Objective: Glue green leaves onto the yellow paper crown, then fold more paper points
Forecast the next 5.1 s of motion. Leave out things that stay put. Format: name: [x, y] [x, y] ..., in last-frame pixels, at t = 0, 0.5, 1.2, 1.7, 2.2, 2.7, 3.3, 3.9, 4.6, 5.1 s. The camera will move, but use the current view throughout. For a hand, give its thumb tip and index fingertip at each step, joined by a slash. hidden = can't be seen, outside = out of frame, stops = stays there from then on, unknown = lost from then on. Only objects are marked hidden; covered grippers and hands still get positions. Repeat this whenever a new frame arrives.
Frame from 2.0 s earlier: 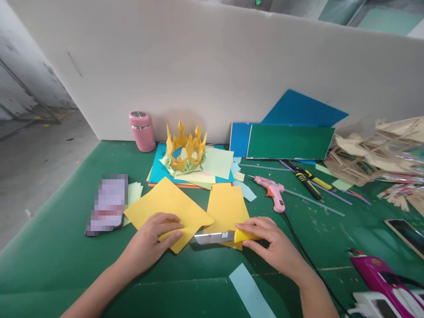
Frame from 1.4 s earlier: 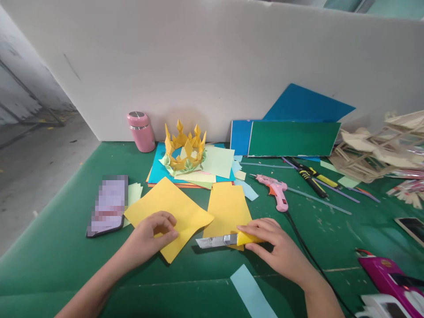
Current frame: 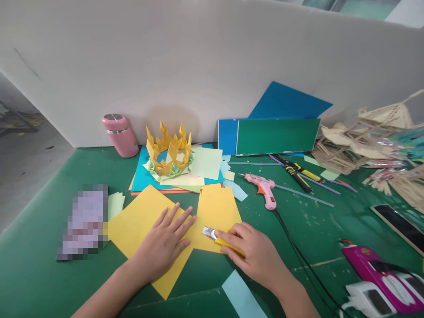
yellow utility knife: [222, 242] [224, 240] [216, 233] [210, 229] [214, 234] [209, 231] [191, 214] [181, 208] [226, 196] [236, 203]
large yellow paper sheet: [156, 235] [156, 236] [156, 237] [157, 242] [162, 249] [162, 250] [162, 249] [162, 251] [160, 250] [163, 253]
left hand: [190, 239]/[198, 218] [190, 240]/[198, 218] [191, 241]/[190, 213] [193, 246]/[193, 218] [179, 229]/[175, 207] [179, 230]/[170, 204] [179, 230]/[169, 204] [179, 230]/[169, 204] [175, 224]/[159, 200] [157, 211]/[148, 193]
right hand: [226, 245]/[215, 234] [229, 243]/[218, 234] [218, 234]/[209, 223] [210, 229]/[202, 221] [217, 237]/[207, 228] [210, 232]/[202, 223] [192, 216]/[186, 208] [183, 210]/[177, 201] [227, 197]/[222, 187] [208, 212]/[204, 202]

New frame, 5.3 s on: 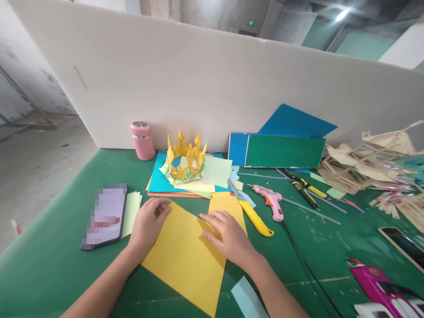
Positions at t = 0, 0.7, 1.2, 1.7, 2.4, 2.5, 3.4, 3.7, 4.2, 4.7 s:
large yellow paper sheet: [184, 251] [193, 240] [194, 260] stops
yellow paper crown: [185, 161] [185, 161] [186, 160] [185, 155] [181, 143] [183, 146] [184, 151] [182, 151] [184, 157] [184, 159]
small yellow paper piece: [227, 212] [227, 212] [227, 212] [226, 214] [210, 188] [199, 184] [192, 183] [197, 177] [206, 170] [207, 173]
left hand: [168, 206]/[169, 204] [172, 202]/[166, 205] [187, 182]/[184, 162] [187, 171]/[186, 168] [185, 160]/[183, 156] [185, 163]/[184, 160] [182, 168]/[184, 164] [181, 168]/[183, 164] [180, 170]/[183, 163] [186, 233]/[185, 205]
right hand: [204, 231]/[198, 216] [218, 212]/[220, 209] [202, 241]/[205, 219] [208, 228]/[210, 227] [226, 173]/[223, 169] [222, 170]/[225, 160] [198, 192]/[195, 186] [205, 181]/[204, 177] [213, 183]/[209, 180] [196, 243]/[194, 218]

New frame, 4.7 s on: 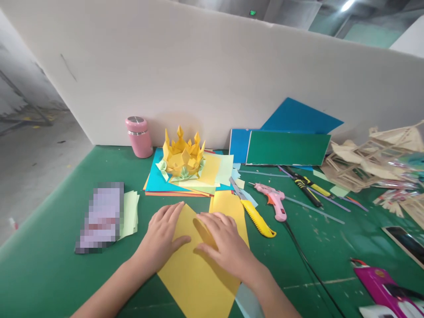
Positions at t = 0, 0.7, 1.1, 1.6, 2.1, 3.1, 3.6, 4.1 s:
large yellow paper sheet: [194, 262] [190, 262] [198, 265] [202, 271] [196, 258] [192, 258] [192, 258] [175, 237]
left hand: [184, 234]/[183, 206] [172, 212]/[169, 219] [172, 230]/[160, 222] [190, 250]/[195, 252] [185, 230]/[184, 229] [190, 247]/[189, 244] [189, 246]/[189, 244] [171, 230]/[173, 226]
right hand: [195, 246]/[193, 220] [212, 227]/[201, 220] [213, 252]/[195, 224] [199, 257]/[196, 232] [201, 253]/[197, 229] [195, 254]/[195, 232] [194, 253]/[192, 231] [214, 230]/[210, 215]

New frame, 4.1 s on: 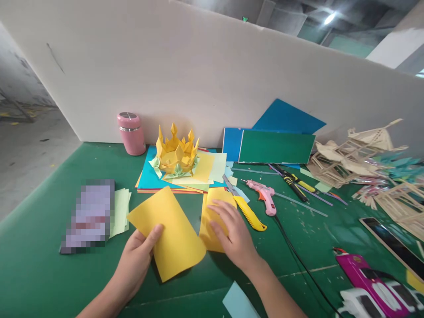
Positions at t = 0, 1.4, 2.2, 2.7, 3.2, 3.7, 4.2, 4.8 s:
large yellow paper sheet: [168, 233] [176, 243] [182, 250] [187, 242] [184, 247] [185, 246] [185, 247] [181, 241]
stack of yellow paper pieces: [217, 220] [173, 272] stops
left hand: [164, 225]/[166, 222] [174, 232]/[174, 229] [175, 233]/[172, 228] [178, 242]/[180, 240] [176, 243]/[181, 240] [173, 243]/[180, 240] [170, 244]/[174, 247] [170, 258]/[173, 248]
right hand: [208, 225]/[203, 211] [198, 226]/[187, 223] [183, 238]/[183, 235] [189, 232]/[191, 227] [192, 234]/[193, 224] [201, 223]/[197, 227] [200, 225]/[194, 226] [184, 267]/[179, 264]

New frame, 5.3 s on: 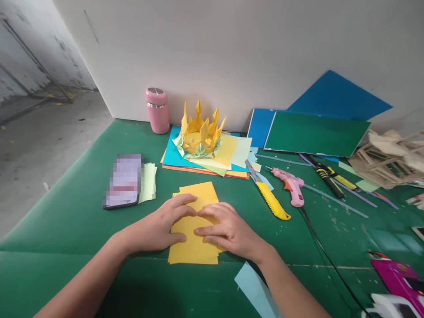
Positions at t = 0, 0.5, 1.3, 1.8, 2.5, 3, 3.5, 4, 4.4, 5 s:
left hand: [177, 234]/[196, 218] [178, 234]/[195, 219] [179, 234]/[196, 221] [177, 234]/[194, 222] [183, 238]/[193, 226] [183, 238]/[193, 226] [183, 239]/[194, 227] [185, 242]/[210, 241] [200, 253]/[209, 222] [197, 232]/[204, 219]
right hand: [203, 238]/[194, 235] [202, 239]/[192, 235] [201, 240]/[190, 235] [200, 240]/[189, 235] [215, 210]/[204, 203] [216, 210]/[206, 195] [218, 211]/[213, 194] [233, 192]/[228, 183] [260, 190]/[257, 186] [260, 197]/[257, 182]

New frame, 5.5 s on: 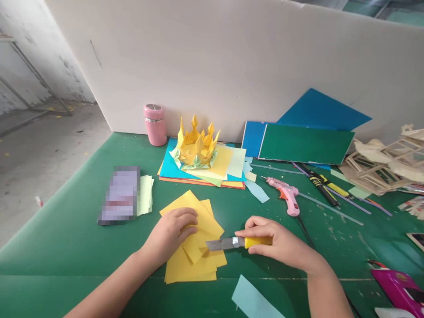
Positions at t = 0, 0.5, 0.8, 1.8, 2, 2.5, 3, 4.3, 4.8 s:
yellow utility knife: [250, 242] [249, 242] [252, 243] [236, 229] [236, 229] [236, 230] [240, 227] [207, 200] [244, 191]
left hand: [194, 224]/[196, 229] [194, 219]/[196, 229] [194, 216]/[195, 225] [199, 214]/[197, 224] [198, 216]/[200, 217] [208, 229]/[206, 209] [211, 232]/[204, 206] [211, 234]/[198, 199] [202, 222]/[203, 205]
right hand: [247, 247]/[233, 235] [250, 248]/[233, 236] [252, 249]/[234, 236] [234, 232]/[223, 220] [233, 231]/[223, 220] [234, 231]/[225, 220] [238, 227]/[229, 219] [205, 201]/[199, 192] [241, 189]/[241, 180]

